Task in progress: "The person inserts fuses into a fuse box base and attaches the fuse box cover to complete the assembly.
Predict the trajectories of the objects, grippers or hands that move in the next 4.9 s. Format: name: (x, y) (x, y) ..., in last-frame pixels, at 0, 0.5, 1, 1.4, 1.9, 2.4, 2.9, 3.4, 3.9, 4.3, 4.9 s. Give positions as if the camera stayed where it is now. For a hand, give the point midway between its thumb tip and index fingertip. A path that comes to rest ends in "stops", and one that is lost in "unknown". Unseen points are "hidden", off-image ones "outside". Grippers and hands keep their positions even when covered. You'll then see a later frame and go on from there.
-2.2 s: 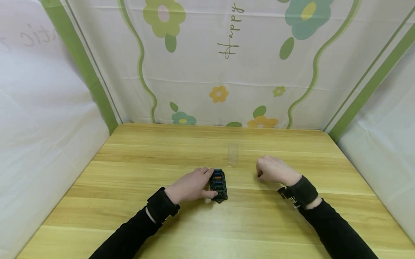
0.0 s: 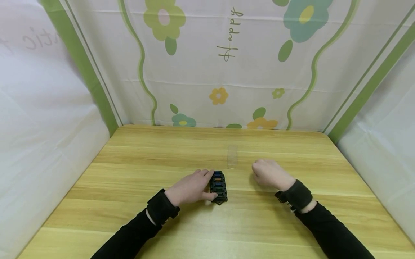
small blue blade fuse: hidden hidden hidden hidden (251, 166) (250, 164) (250, 165) (249, 165) (245, 166) (240, 169) (227, 180)
right hand: (260, 174) (262, 172) (258, 170) (257, 169) (256, 168) (255, 167) (253, 168) (251, 168) (244, 170) (238, 173) (226, 185)

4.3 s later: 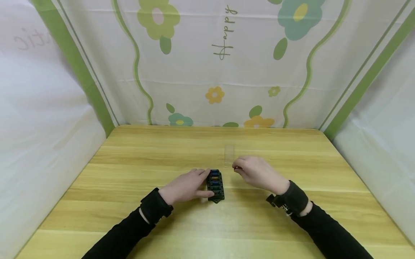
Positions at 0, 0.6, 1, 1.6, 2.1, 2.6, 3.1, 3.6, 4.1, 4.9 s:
small blue blade fuse: (236, 168) (224, 179) (218, 186) (217, 188) (216, 189) (215, 189) (215, 189) (215, 190) hidden hidden
right hand: (234, 171) (222, 183) (218, 190) (217, 191) (216, 192) (216, 195) (216, 194) (215, 196) (219, 196) (220, 196)

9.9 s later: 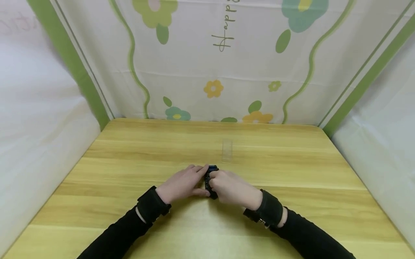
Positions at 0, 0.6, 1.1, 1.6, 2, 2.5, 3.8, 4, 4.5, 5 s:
clear plastic fuse box cover: (227, 150) (227, 150) (227, 150) (227, 150) (227, 150) (227, 150) (227, 151) (227, 151) (224, 152) (218, 155)
right hand: (215, 193) (216, 193) (214, 191) (230, 148) (230, 149) (231, 152) (230, 152) (229, 151) (227, 150) (220, 154)

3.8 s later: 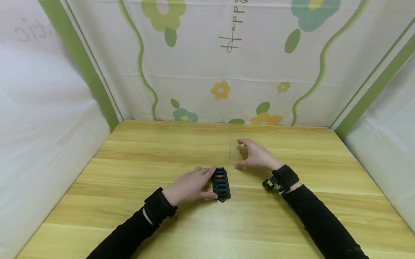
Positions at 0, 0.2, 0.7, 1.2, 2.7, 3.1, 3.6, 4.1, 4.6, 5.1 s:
clear plastic fuse box cover: (234, 153) (234, 153) (232, 153) (226, 157) (223, 177) (223, 179) stops
left hand: (217, 183) (216, 183) (212, 169) unknown
right hand: (237, 154) (237, 153) (235, 152) (227, 156) (223, 175) (224, 178) stops

